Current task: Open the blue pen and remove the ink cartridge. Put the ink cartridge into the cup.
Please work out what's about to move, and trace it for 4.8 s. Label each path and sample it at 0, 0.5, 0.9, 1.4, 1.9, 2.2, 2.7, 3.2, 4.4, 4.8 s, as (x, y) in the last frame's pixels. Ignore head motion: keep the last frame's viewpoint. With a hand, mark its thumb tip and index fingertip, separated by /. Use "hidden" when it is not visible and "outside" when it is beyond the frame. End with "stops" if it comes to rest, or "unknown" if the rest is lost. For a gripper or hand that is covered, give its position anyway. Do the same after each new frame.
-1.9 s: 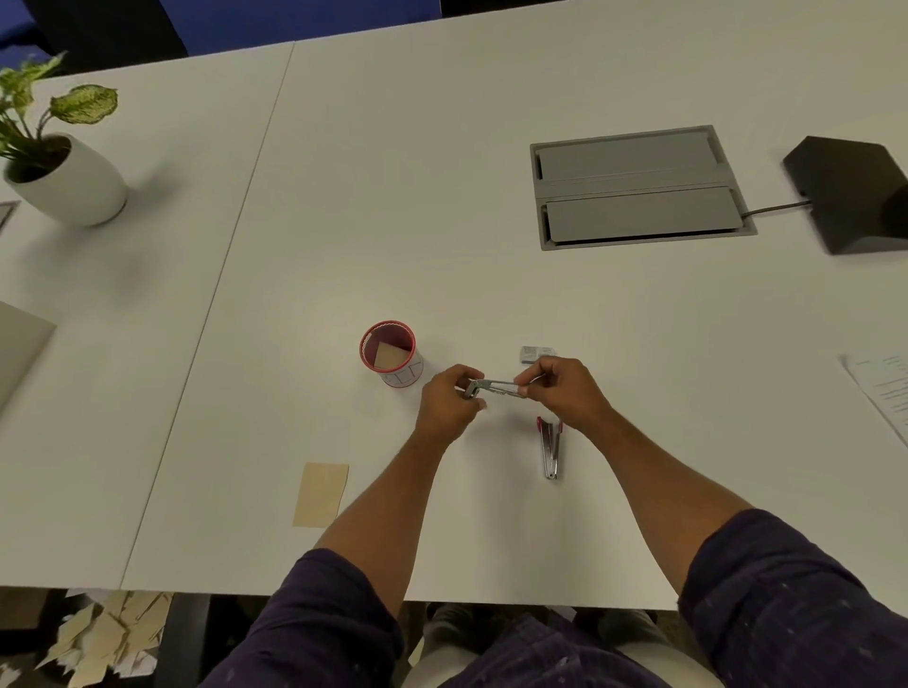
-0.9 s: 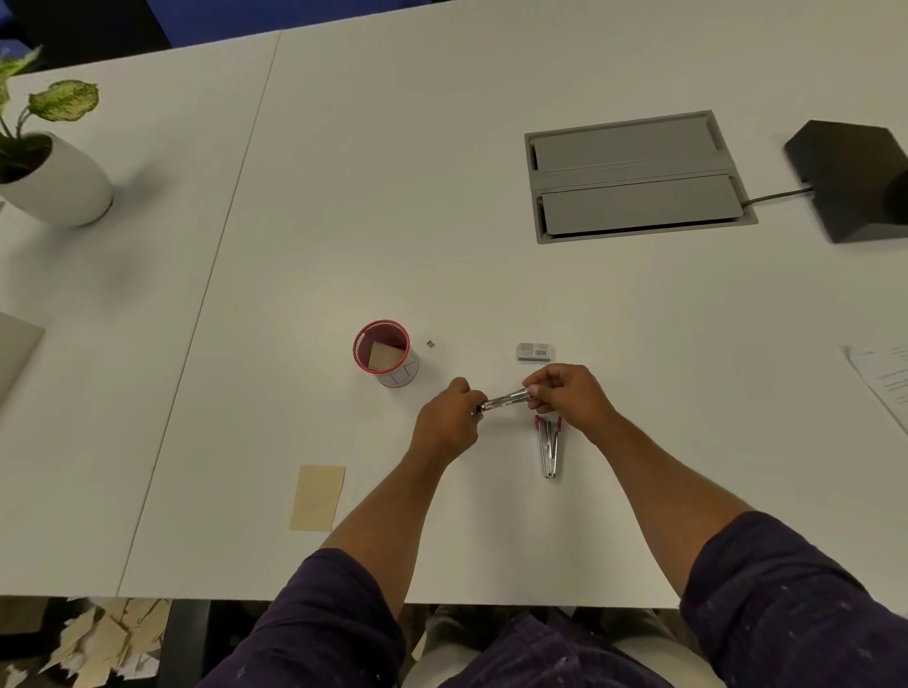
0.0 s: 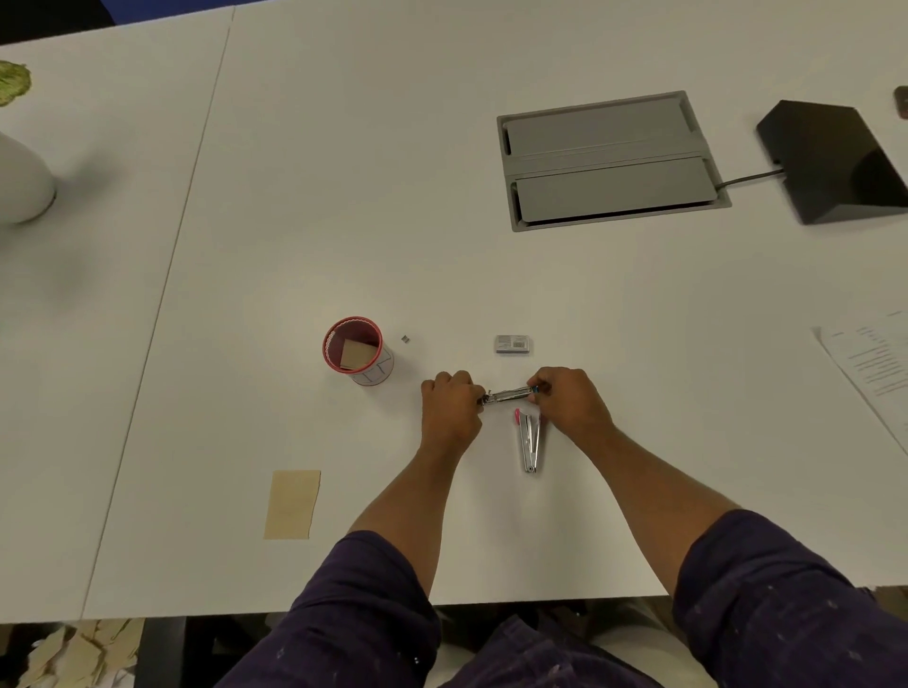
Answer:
blue and metal stapler: (499, 396) (499, 397) (448, 403) stops
left hand: (472, 402)/(481, 395) (474, 407)/(483, 394) (440, 394)/(437, 360) (437, 377)/(408, 341) (438, 372)/(407, 335) (438, 367)/(410, 333) (424, 359)/(433, 349) (434, 379)/(443, 365) (374, 334)/(380, 335) (346, 346)/(353, 336)
right hand: (537, 399)/(531, 390) (547, 400)/(534, 382) (487, 369)/(480, 365) (437, 364)/(428, 347) (439, 369)/(416, 337) (437, 372)/(416, 329) (443, 377)/(424, 360) (441, 376)/(432, 369) (386, 343)/(385, 336) (362, 339)/(359, 338)

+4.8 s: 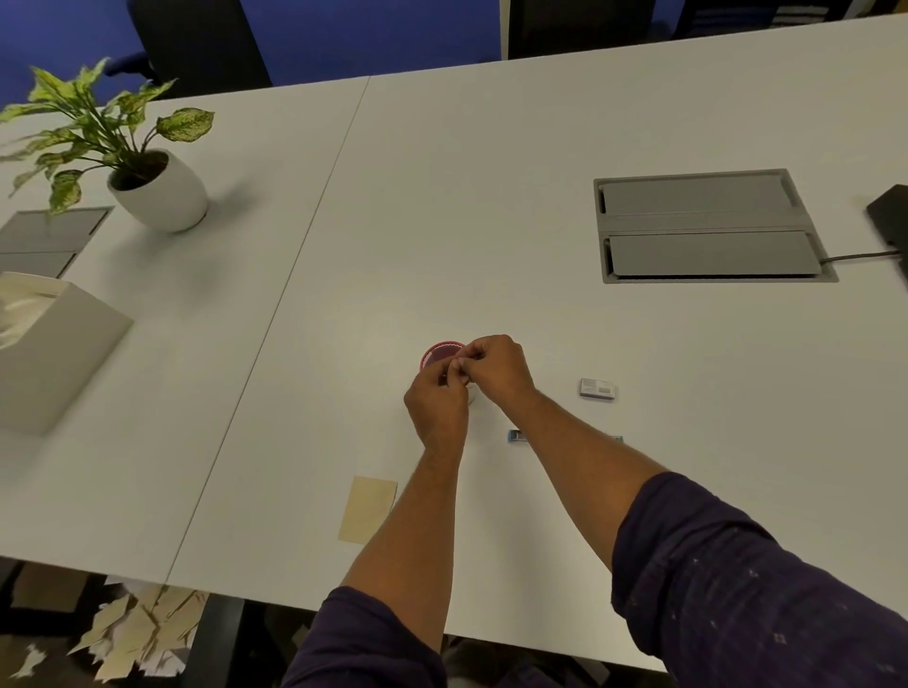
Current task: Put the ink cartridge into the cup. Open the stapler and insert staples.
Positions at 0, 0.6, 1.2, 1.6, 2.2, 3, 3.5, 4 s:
left hand: (450, 365)/(456, 358) (461, 360)/(468, 355) (552, 385)/(561, 387) (580, 390)/(578, 380) (578, 406)/(584, 398) (576, 413)/(589, 397) (562, 411)/(573, 394) (562, 410)/(573, 395)
right hand: (462, 362)/(459, 360) (476, 359)/(466, 352) (564, 388)/(561, 388) (623, 393)/(616, 388) (612, 407)/(601, 404) (613, 414)/(612, 403) (622, 423)/(623, 412) (608, 399)/(606, 401)

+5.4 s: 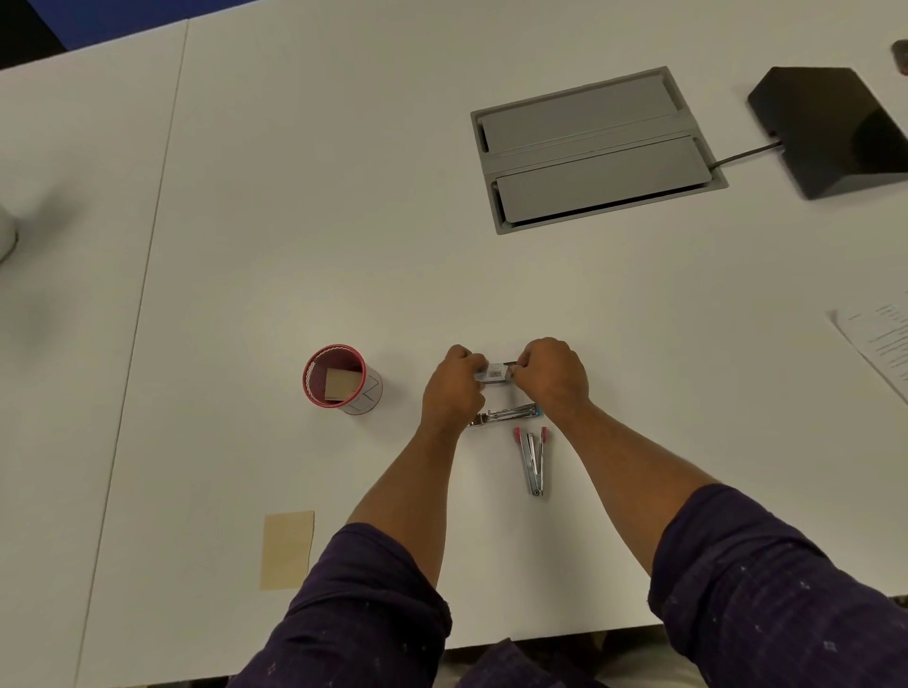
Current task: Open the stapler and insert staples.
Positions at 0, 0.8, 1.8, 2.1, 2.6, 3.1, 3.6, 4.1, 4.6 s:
right hand: (516, 372)/(522, 377) (517, 371)/(522, 372) (521, 369)/(517, 366) (525, 371)/(516, 366) (547, 355)/(537, 349) (535, 372)/(540, 371) (521, 377)/(526, 377) (510, 376)/(509, 374) (511, 390)/(507, 367)

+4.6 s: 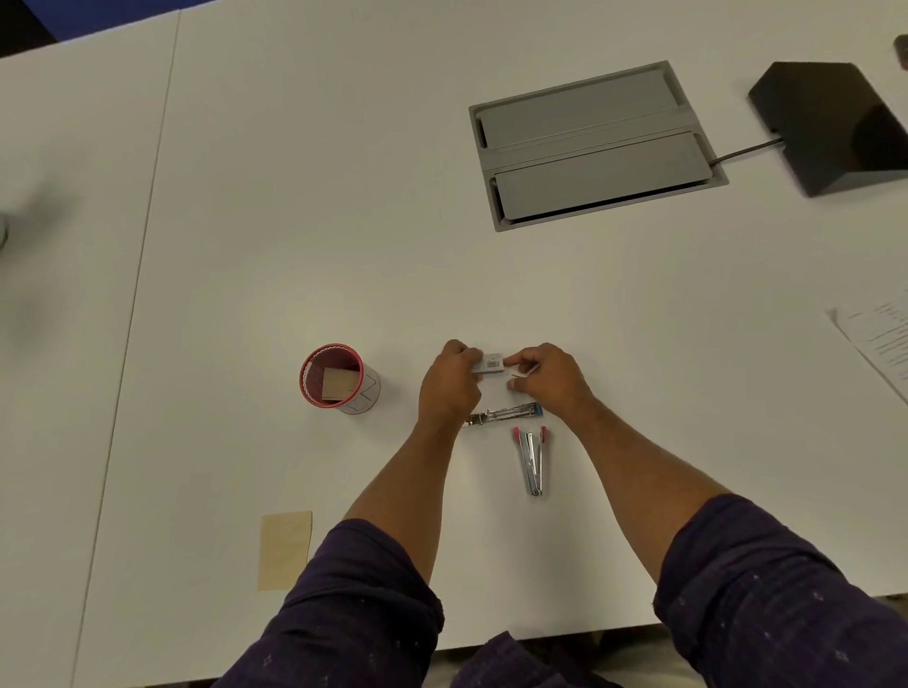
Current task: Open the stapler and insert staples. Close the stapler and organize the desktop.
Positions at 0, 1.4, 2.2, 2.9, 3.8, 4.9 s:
left hand: (471, 377)/(475, 355) (459, 439)/(488, 402) (471, 449)/(475, 429) (469, 447)/(474, 429) (471, 446)/(477, 420) (474, 437)/(473, 417)
right hand: (510, 389)/(506, 366) (521, 392)/(519, 386) (506, 433)/(500, 428) (500, 430)/(493, 429) (501, 432)/(494, 427) (531, 407)/(531, 395)

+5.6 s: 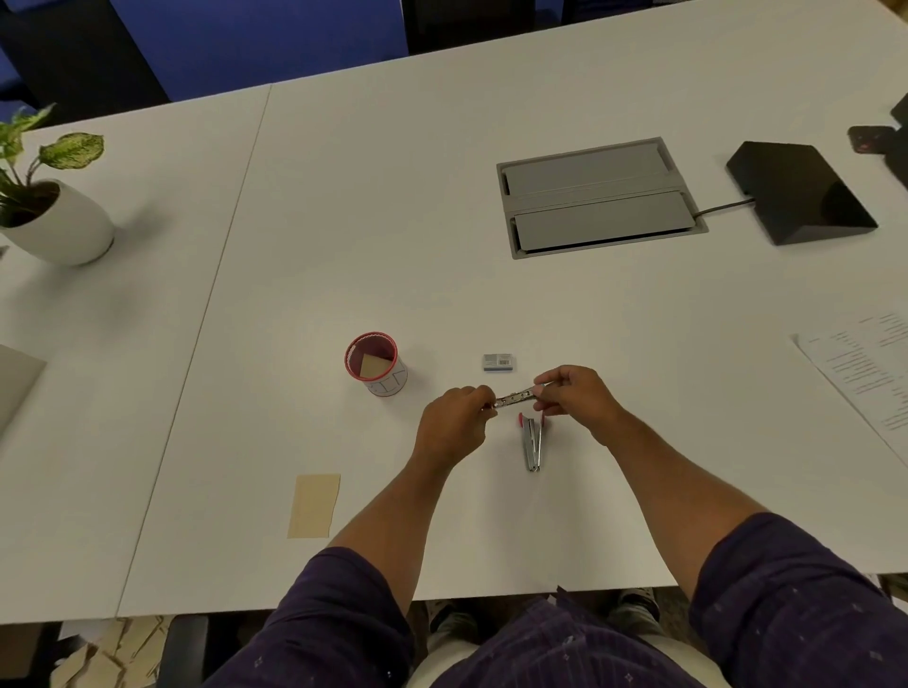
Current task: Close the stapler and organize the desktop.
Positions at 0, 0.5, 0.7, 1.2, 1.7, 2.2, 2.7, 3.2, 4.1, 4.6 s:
blue and metal stapler: (506, 400) (506, 406) (508, 403) (505, 396) (493, 398) (498, 398) (502, 418) (504, 422) (499, 408) (504, 404)
left hand: (492, 409)/(488, 405) (489, 386)/(479, 398) (493, 378)/(485, 393) (526, 417)/(506, 384) (510, 401)/(485, 381) (508, 405)/(503, 382) (509, 410)/(519, 412) (496, 415)/(520, 415) (509, 410)/(505, 410) (514, 416)/(498, 411)
right hand: (538, 394)/(538, 388) (552, 393)/(548, 387) (553, 393)/(550, 388) (524, 391)/(524, 389) (510, 387)/(509, 393) (504, 391)/(496, 369) (506, 389)/(502, 394) (493, 396)/(527, 416) (502, 389)/(504, 401) (524, 399)/(509, 395)

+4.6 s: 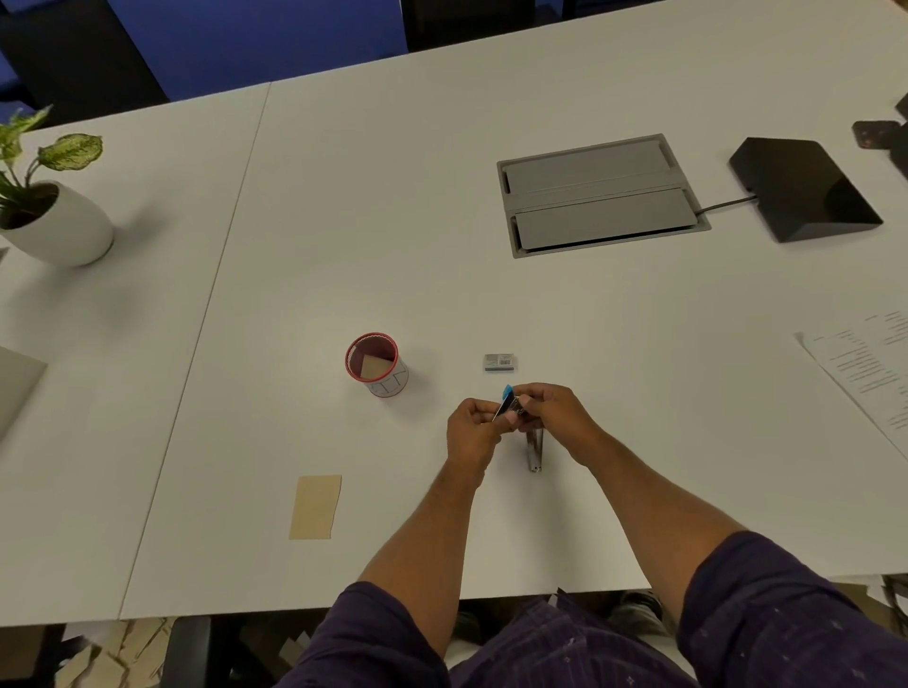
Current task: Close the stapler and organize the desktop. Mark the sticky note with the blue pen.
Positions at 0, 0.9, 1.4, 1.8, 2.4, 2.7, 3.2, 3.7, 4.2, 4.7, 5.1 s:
blue and metal stapler: (505, 404) (474, 435) (420, 450) (380, 482) (381, 481) (387, 471) (407, 446) (443, 412) (466, 427) (478, 421) (493, 398)
yellow sticky note: (315, 506) (315, 506) (315, 506) (313, 489) (358, 487) (374, 486) (389, 485) (422, 427) (436, 421) (449, 418) (454, 418)
left hand: (516, 416)/(499, 412) (460, 440)/(473, 434) (372, 480)/(375, 464) (338, 508)/(316, 488) (374, 491)/(336, 478) (377, 494)/(350, 481) (396, 469)/(368, 482) (413, 435)/(422, 432) (410, 406)/(446, 421) (430, 407)/(449, 415) (428, 410)/(440, 414)
right hand: (525, 400)/(510, 396) (457, 432)/(478, 421) (412, 469)/(422, 447) (384, 503)/(372, 468) (384, 492)/(370, 469) (391, 494)/(384, 474) (404, 467)/(408, 458) (442, 424)/(437, 408) (468, 437)/(446, 406) (477, 430)/(461, 406) (467, 403)/(478, 401)

